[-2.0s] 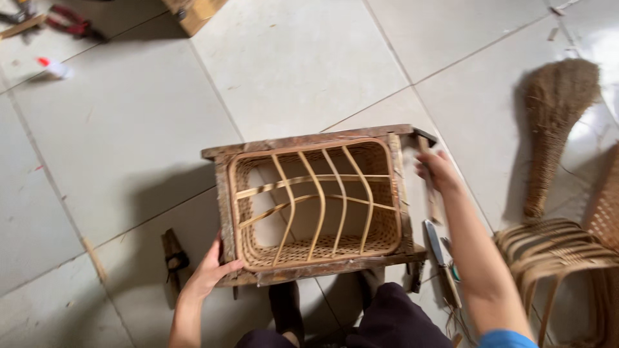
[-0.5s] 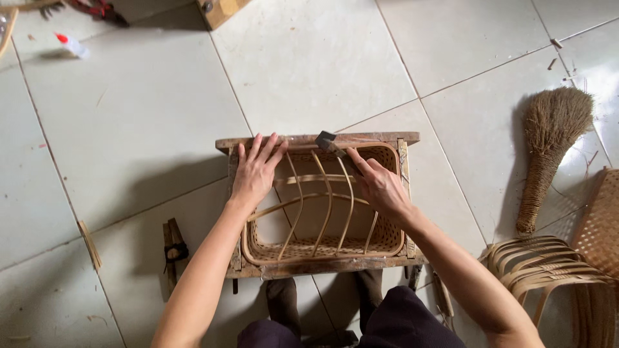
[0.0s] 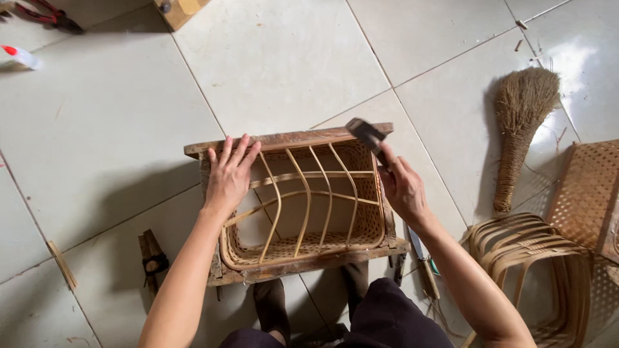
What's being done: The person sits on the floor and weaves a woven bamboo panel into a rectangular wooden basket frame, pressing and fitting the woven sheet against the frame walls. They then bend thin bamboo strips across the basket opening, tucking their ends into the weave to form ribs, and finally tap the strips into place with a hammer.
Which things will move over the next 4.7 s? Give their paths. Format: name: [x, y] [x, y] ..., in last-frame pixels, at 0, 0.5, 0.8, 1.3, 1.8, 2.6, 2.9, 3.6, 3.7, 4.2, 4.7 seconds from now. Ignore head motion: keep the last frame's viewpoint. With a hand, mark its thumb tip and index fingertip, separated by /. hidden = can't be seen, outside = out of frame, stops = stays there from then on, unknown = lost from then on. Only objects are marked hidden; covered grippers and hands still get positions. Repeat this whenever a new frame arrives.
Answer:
claw hammer with wooden handle: [392, 169] [407, 176] [385, 173] [420, 229] [408, 285] [352, 264] [337, 261] [276, 206] [275, 181] [332, 164] [418, 175]
wooden clamp bound with black band: [155, 265] [155, 265] [155, 265] [155, 265] [155, 265] [155, 265] [155, 265] [155, 265] [155, 265] [155, 265] [170, 304]
left hand: [245, 168]/[257, 142] [246, 172]/[256, 144] [247, 174]/[254, 145] [224, 254]/[207, 221] [229, 244]/[214, 219] [234, 240]/[215, 216] [236, 238]/[216, 214] [216, 230]/[215, 215] [230, 235]/[217, 217] [187, 243]/[180, 233] [186, 305]/[162, 280]
right hand: [381, 166]/[382, 140] [392, 176]/[394, 150] [374, 174]/[372, 145] [411, 227]/[416, 202] [400, 284]/[394, 254] [344, 268]/[324, 248] [331, 264]/[306, 242] [260, 203]/[240, 188] [259, 173]/[242, 155] [315, 159]/[303, 133] [399, 165]/[401, 141]

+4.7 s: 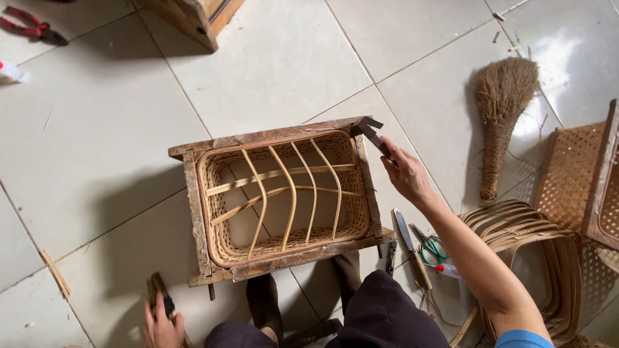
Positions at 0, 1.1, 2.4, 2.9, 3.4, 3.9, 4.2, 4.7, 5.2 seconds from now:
wooden frame with woven bamboo basket: [283, 199] [283, 199] [288, 213] [287, 211] [274, 186] [277, 194] [271, 183] stops
claw hammer with wooden handle: [397, 164] [373, 166] [414, 182] [410, 180] [410, 180] [410, 180] [414, 181] [459, 179] [359, 215]
wooden clamp bound with black band: [164, 307] [172, 293] stops
left hand: [182, 309]/[156, 285] [284, 175]/[271, 142] [198, 236]/[199, 225] [195, 246]/[191, 224] [158, 238]/[155, 229] [192, 243]/[187, 232] [172, 225]/[168, 211] [202, 215]/[171, 200] [203, 216]/[169, 202]
right hand: [383, 157]/[382, 133] [363, 173]/[367, 150] [409, 182]/[414, 160] [370, 194]/[374, 193] [381, 168]/[386, 151] [365, 195]/[362, 181] [401, 178]/[415, 166] [507, 146]/[495, 163] [341, 226]/[353, 232]

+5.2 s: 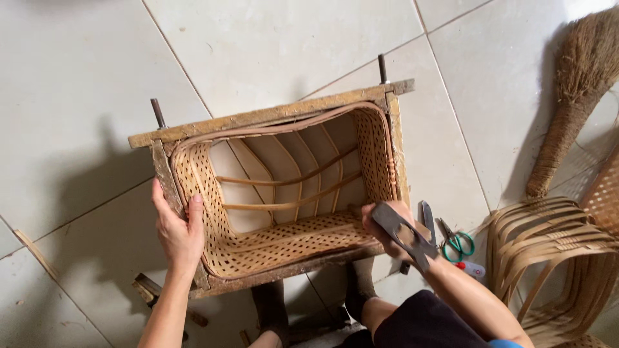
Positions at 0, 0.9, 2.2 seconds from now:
wooden frame with woven bamboo basket: [282, 189] [282, 189] [295, 184]
claw hammer with wooden handle: [395, 230] [288, 251] [445, 154]
left hand: [197, 197]/[155, 179] [193, 185]/[162, 168] [197, 202]/[188, 177]
right hand: [363, 225]/[376, 229] [273, 260]/[272, 247] [429, 130]/[444, 119]

